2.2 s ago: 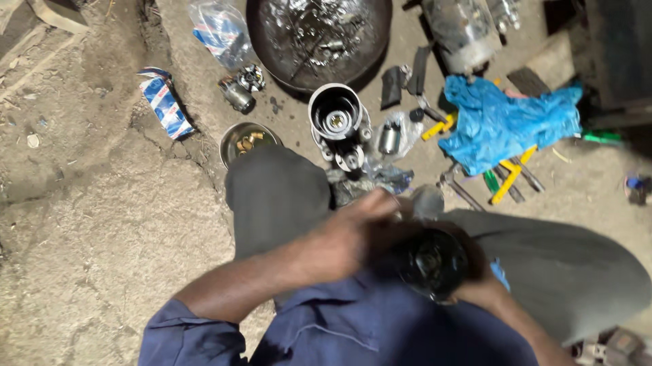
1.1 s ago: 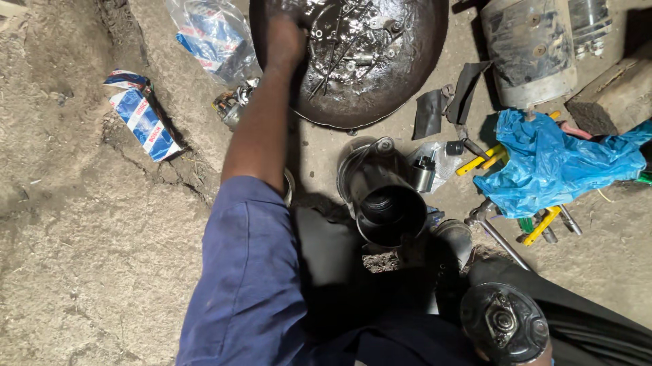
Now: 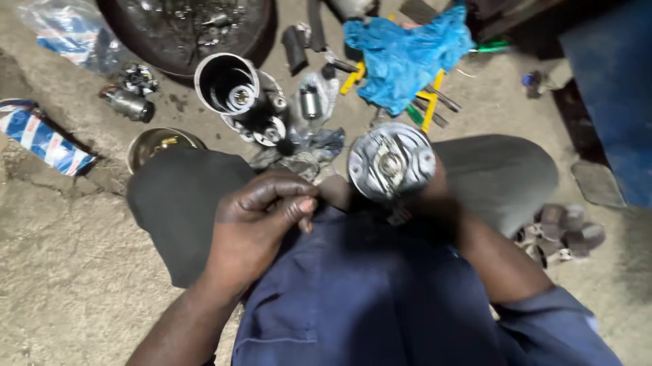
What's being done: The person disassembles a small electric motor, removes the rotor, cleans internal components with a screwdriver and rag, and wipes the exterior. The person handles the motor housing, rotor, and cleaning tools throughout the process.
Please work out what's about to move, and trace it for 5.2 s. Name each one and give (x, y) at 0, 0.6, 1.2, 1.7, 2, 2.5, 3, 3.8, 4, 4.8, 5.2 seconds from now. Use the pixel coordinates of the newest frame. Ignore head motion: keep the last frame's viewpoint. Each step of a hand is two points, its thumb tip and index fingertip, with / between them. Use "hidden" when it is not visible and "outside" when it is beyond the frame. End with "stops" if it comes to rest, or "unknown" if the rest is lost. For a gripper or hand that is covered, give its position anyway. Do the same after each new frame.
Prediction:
motor rotor with round black end cap: (391, 163) (403, 175) (407, 179) (391, 176) (385, 170) (383, 176) (377, 178) (387, 171) (447, 143) (592, 137) (632, 160)
left hand: (313, 199)/(318, 189) (380, 218)/(378, 206) (396, 220)/(395, 206) (379, 222)/(392, 198) (387, 220)/(387, 194) (390, 214)/(377, 203) (380, 218)/(381, 200) (377, 210)/(380, 193) (327, 139)/(324, 128) (299, 173)/(296, 171) (388, 88)/(409, 55)
right hand: (369, 190)/(388, 137) (369, 188)/(401, 140) (376, 206)/(402, 140) (369, 209)/(394, 138) (358, 193)/(391, 139) (363, 204)/(393, 146) (355, 200)/(389, 146) (363, 189)/(392, 141) (407, 168)/(430, 125) (540, 142)/(609, 105) (563, 171)/(629, 131)

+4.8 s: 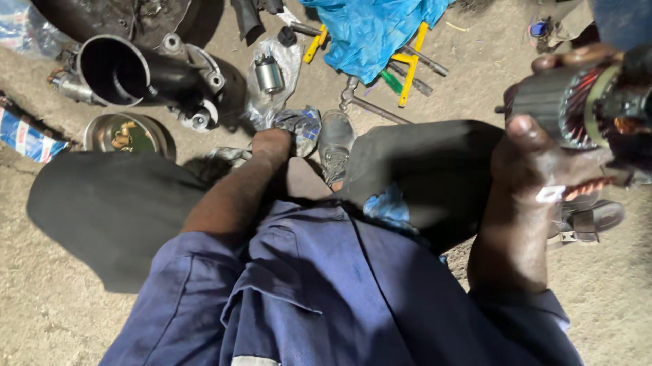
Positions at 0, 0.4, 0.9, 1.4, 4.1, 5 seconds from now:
motor rotor with round black end cap: (586, 107) (632, 140) (610, 143) (610, 129) (227, 144) (223, 147)
crumpled blue plastic bag: (375, 30) outside hidden hidden outside outside
screwdriver with green handle and yellow shaft: (389, 79) (389, 79) (389, 79) (389, 79) hidden outside
left hand: (284, 147)/(282, 145) (373, 47)/(395, 3) (138, 138)/(130, 108) (123, 163)/(124, 123) unknown
right hand: (517, 115)/(615, 60) (537, 153)/(637, 97) (514, 159)/(616, 97) (524, 146)/(618, 87) (222, 166)/(210, 125) (223, 167)/(212, 127)

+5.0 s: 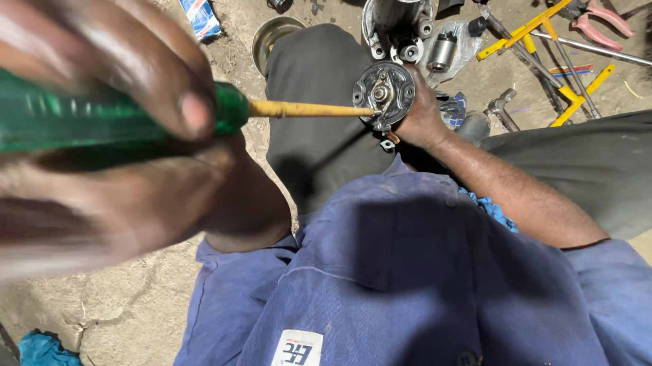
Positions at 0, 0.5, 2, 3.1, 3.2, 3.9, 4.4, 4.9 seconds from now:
motor rotor with round black end cap: (383, 95) (379, 99) stops
screwdriver with green handle and yellow shaft: (255, 108) (257, 105) (264, 95) (229, 106) (240, 122) (237, 120) (246, 122) (240, 82)
left hand: (127, 166)/(68, 73) (123, 162)/(97, 80) unknown
right hand: (368, 113)/(389, 71) (367, 117)/(388, 71) (368, 120)/(381, 72) (362, 127)/(380, 80) (363, 126)/(380, 79) (360, 122)/(378, 78) (363, 121)/(378, 76) (365, 124)/(384, 78)

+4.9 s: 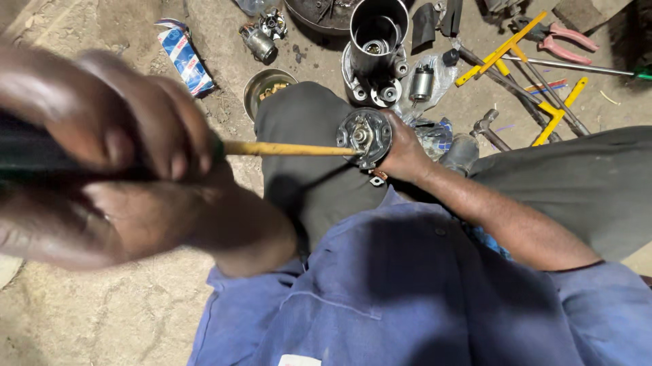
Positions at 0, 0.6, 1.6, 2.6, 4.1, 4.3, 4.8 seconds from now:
motor rotor with round black end cap: (365, 138) (366, 140) (368, 136) (367, 137) (370, 166) (372, 167) (377, 166)
screwdriver with green handle and yellow shaft: (230, 148) (240, 189) (186, 138) (199, 168) (214, 198) (212, 193) (226, 185)
left hand: (59, 197)/(110, 166) (81, 308)/(99, 263) outside/(13, 156) outside/(39, 191) (60, 281)/(99, 228) (61, 293)/(108, 237) (55, 271)/(122, 218)
right hand: (356, 159)/(369, 115) (358, 162)/(371, 119) (360, 155)/(371, 112) (360, 155)/(372, 111) (369, 179)/(372, 139) (376, 182)/(375, 123) (382, 188)/(380, 122)

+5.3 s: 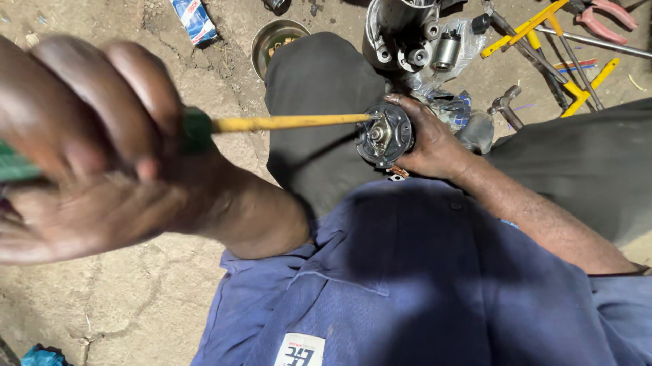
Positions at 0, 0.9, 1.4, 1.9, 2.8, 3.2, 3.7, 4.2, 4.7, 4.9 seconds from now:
motor rotor with round black end cap: (384, 134) (375, 147) (373, 156) (376, 165) (371, 161) (373, 171) (374, 175) (373, 167) (378, 152) (378, 149)
screwdriver with green handle and yellow shaft: (220, 125) (226, 165) (224, 190) (207, 191) (201, 139) (195, 193) (181, 205) (201, 162) (179, 224) (189, 217)
left hand: (25, 183)/(78, 149) outside/(58, 159) (24, 240)/(73, 196) (17, 255)/(60, 214) (17, 182)/(61, 146) (22, 248)/(58, 215) (54, 267)/(83, 236) (16, 209)/(42, 180) (49, 306)/(61, 282) (56, 295)/(66, 271)
right hand: (385, 163)/(390, 96) (381, 186)/(373, 113) (378, 195)/(369, 124) (375, 205)/(371, 132) (367, 198)/(369, 129) (369, 208)/(370, 140) (369, 213)/(368, 142) (368, 204)/(369, 134) (375, 188)/(375, 118) (376, 186)/(377, 116)

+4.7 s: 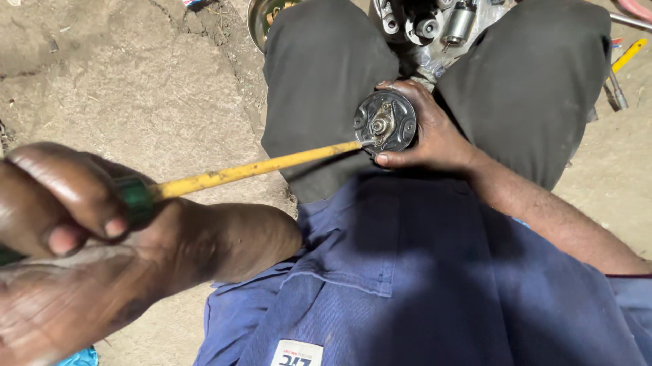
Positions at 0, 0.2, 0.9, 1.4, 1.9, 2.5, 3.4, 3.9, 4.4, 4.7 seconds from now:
motor rotor with round black end cap: (385, 123) (386, 120) (388, 117) (389, 117) (389, 116) (388, 120) (378, 127) (488, 139) (574, 102) (639, 4)
screwdriver with green handle and yellow shaft: (168, 189) (176, 183) (164, 173) (163, 171) (214, 220) (202, 219) (187, 198) outside (566, 28) (566, 28)
left hand: (25, 270)/(37, 245) (29, 258)/(38, 233) outside/(30, 199) outside/(32, 201) outside/(20, 282) outside/(30, 281) outside/(33, 240) outside (492, 90)/(527, 48) (598, 104)/(609, 17)
right hand: (380, 162)/(384, 85) (381, 160)/(387, 83) (382, 158)/(389, 82) (382, 157)/(388, 81) (382, 156)/(391, 79) (383, 157)/(393, 83) (369, 162)/(378, 91) (487, 155)/(496, 115) (615, 123)/(597, 68) outside

